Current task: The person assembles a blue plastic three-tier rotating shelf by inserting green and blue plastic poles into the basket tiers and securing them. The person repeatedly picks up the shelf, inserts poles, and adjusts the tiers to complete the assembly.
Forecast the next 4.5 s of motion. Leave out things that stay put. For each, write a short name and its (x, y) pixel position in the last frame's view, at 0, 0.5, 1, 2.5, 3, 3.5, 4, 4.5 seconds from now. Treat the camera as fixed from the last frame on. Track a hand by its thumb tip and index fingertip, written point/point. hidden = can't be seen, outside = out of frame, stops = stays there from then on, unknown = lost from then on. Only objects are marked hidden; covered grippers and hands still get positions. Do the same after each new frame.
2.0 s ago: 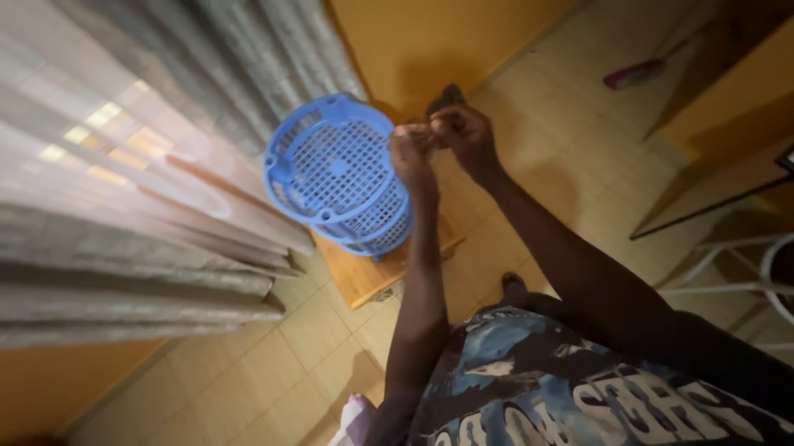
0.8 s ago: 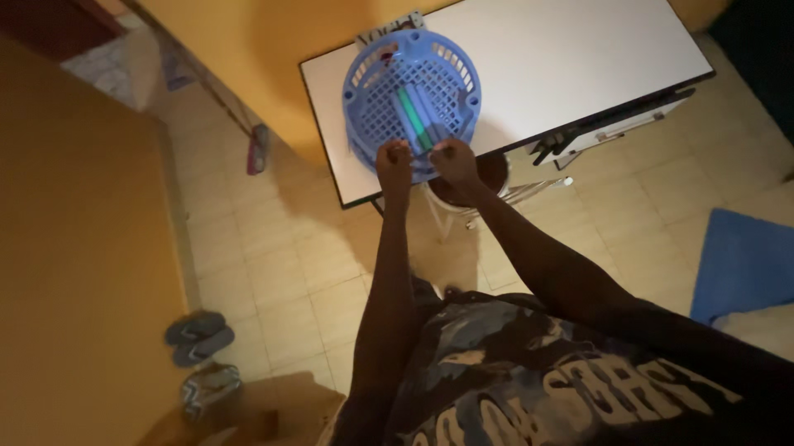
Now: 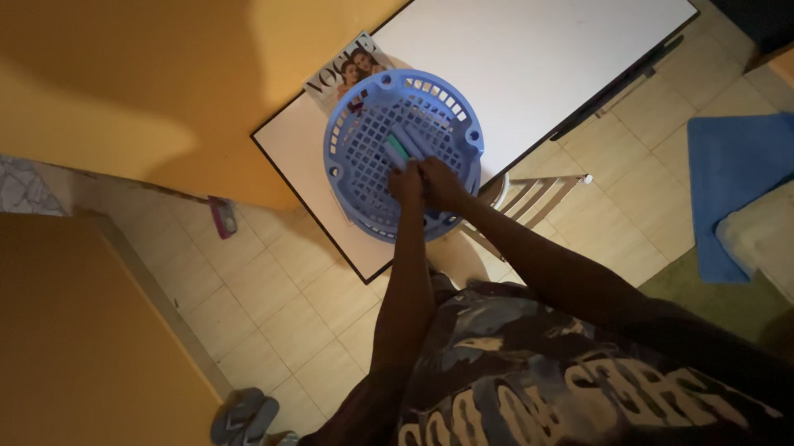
green plastic pole: (401, 151) (374, 147) (214, 308) outside outside outside outside outside
blue plastic pole: (393, 156) (364, 177) outside outside outside hidden hidden hidden
left hand: (413, 156)/(407, 166) (375, 160)/(382, 160) (158, 411)/(172, 386) outside outside outside outside outside
right hand: (418, 194)/(420, 173) (399, 191)/(404, 167) (215, 396)/(226, 379) outside outside outside outside outside

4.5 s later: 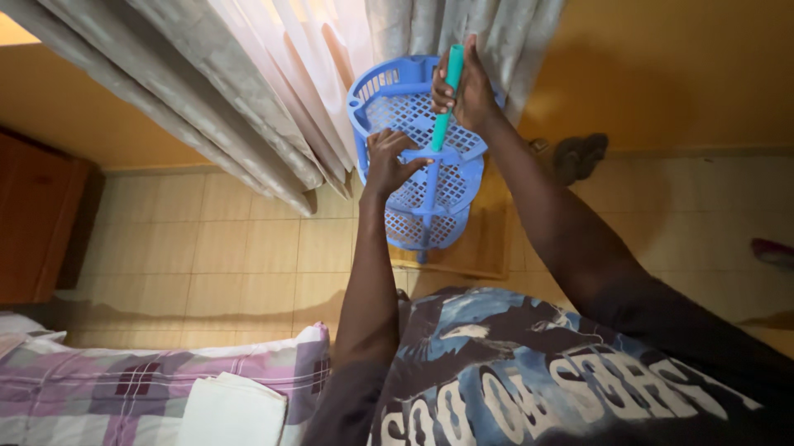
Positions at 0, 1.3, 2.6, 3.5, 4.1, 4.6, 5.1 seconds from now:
blue three-tier basket shelf: (424, 155) (422, 166) (435, 171) (440, 164) (443, 156) (450, 170) (443, 170)
green plastic pole: (448, 97) (437, 83) (380, 81) (377, 81) (379, 66) (367, 74) (373, 74)
blue plastic pole: (407, 89) (407, 89) (407, 89) (466, 97) (467, 77) (522, 58) (506, 90)
left hand: (433, 165)/(416, 153) (431, 149)/(414, 140) (416, 138)/(404, 149) (490, 143)/(467, 125) (486, 144)/(471, 131) stops
right hand: (479, 41)/(446, 77) (421, 55)/(436, 87) (439, 164)/(433, 153) (479, 110)/(477, 101) (476, 95)/(474, 97) (509, 69)/(503, 70) (502, 50)/(491, 90)

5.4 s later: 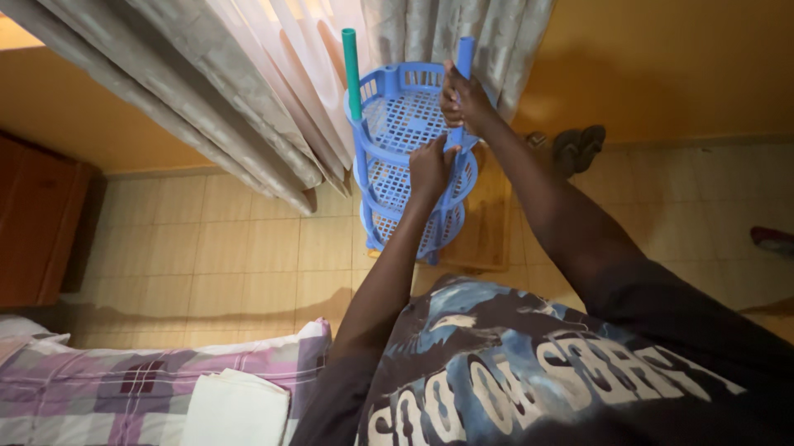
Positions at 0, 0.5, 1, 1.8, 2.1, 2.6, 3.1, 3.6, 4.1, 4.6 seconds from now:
blue three-tier basket shelf: (416, 161) (418, 162) (413, 157) (408, 156) (405, 155) (414, 162) (415, 161) (413, 159) (424, 146) (529, 81)
green plastic pole: (352, 74) (348, 85) (345, 80) (335, 103) (332, 111) (357, 76) (356, 74) (341, 60) (367, 24) outside
blue plastic pole: (460, 89) (460, 104) (456, 99) (446, 108) (445, 108) (461, 106) (461, 100) (448, 89) (430, 90) (502, 8)
left hand: (457, 147)/(444, 137) (453, 154)/(441, 143) (449, 154)/(438, 143) (446, 158)/(437, 153) (444, 158)/(435, 151) (451, 155)/(440, 145) (452, 150)/(440, 141) (439, 147)/(429, 132) (413, 141)/(411, 122) (571, 126)/(569, 109)
right hand: (450, 65)/(455, 98) (467, 56)/(461, 86) (448, 59)/(446, 78) (431, 87)/(435, 105) (426, 87)/(432, 103) (444, 57)/(456, 84) (449, 48)/(450, 71) (495, 110)/(493, 127) (491, 126)/(485, 129) (598, 113)/(586, 124)

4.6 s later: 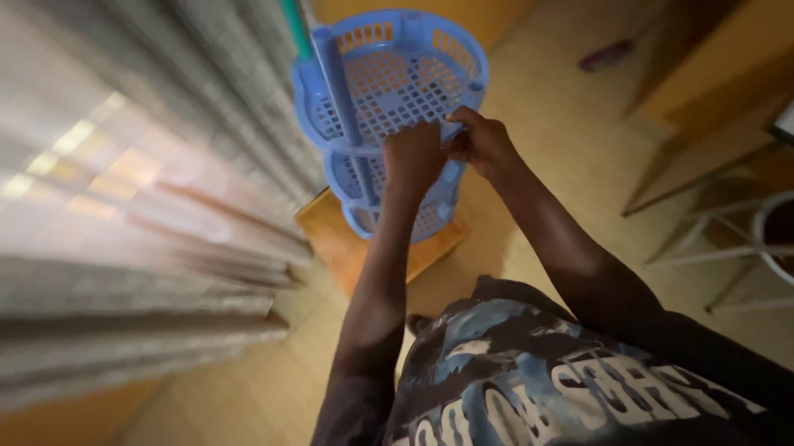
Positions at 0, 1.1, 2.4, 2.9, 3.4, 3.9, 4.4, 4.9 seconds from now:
blue three-tier basket shelf: (392, 121) (737, 42) (428, 193) (380, 218) (381, 224) (378, 222) stops
green plastic pole: (294, 22) outside (329, 66) (261, 98) (296, 101) (289, 118) (299, 121) (291, 126)
blue plastic pole: (337, 87) outside (291, 130) (228, 162) (245, 158) (245, 179) (248, 170) (246, 178)
blue plastic pole: hidden outside (426, 57) (363, 91) (345, 127) (335, 146) (343, 141) (340, 141)
left hand: (447, 136)/(437, 125) (711, 75)/(729, 53) (414, 176)/(404, 169) (365, 197)/(355, 190) (340, 208)/(329, 198) (371, 205)/(349, 198) (375, 197)/(352, 194) (374, 196)/(351, 194)
right hand: (456, 114)/(453, 125) outside (442, 0)/(429, 58) (359, 61)/(363, 104) (329, 76)/(342, 122) (314, 93)/(331, 137) (303, 104)/(321, 128) (300, 118)/(320, 137)

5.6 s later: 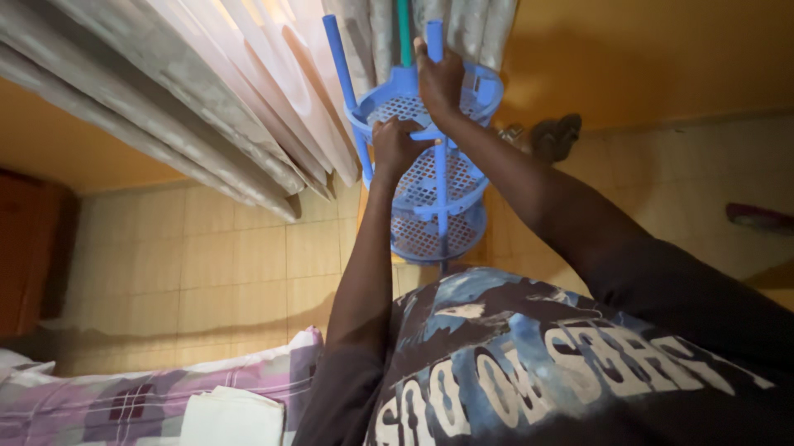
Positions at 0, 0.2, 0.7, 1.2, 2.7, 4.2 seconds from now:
blue three-tier basket shelf: (428, 167) (428, 167) (430, 155) (435, 137) outside (448, 122)
green plastic pole: (404, 30) (399, 23) outside outside outside outside
blue plastic pole: (340, 63) (334, 63) (332, 56) (347, 39) outside outside
blue plastic pole: (437, 74) (428, 68) (413, 65) (418, 68) outside (335, 68)
left hand: (436, 141)/(419, 129) (434, 139)/(415, 128) (423, 133)/(406, 119) (475, 110)/(471, 99) outside (429, 158)/(435, 142)
right hand: (416, 37)/(418, 61) (407, 47)/(412, 68) (462, 131)/(461, 105) (471, 126)/(470, 95) outside outside

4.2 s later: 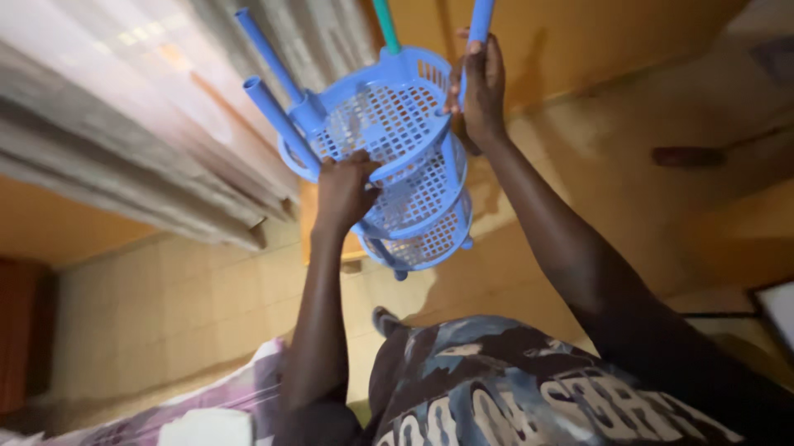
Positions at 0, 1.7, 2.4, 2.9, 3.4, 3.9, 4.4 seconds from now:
blue three-tier basket shelf: (391, 161) (356, 178) (355, 177) (345, 190) (340, 197) (333, 204) (340, 206)
green plastic pole: (386, 22) (396, 10) hidden hidden (378, 10) hidden hidden
blue plastic pole: (270, 57) (292, 19) (294, 22) (284, 32) (274, 45) (266, 58) (279, 57)
blue plastic pole: (283, 125) (221, 42) (223, 40) (229, 55) (231, 66) (232, 76) (243, 80)
blue plastic pole: (474, 50) hidden (377, 41) (374, 48) (377, 55) (379, 70) (385, 75)
left hand: (379, 195)/(381, 179) (318, 90)/(329, 126) (316, 88)/(332, 121) (322, 90)/(336, 129) (334, 95)/(343, 136) (338, 102)/(346, 140) (344, 108)/(353, 144)

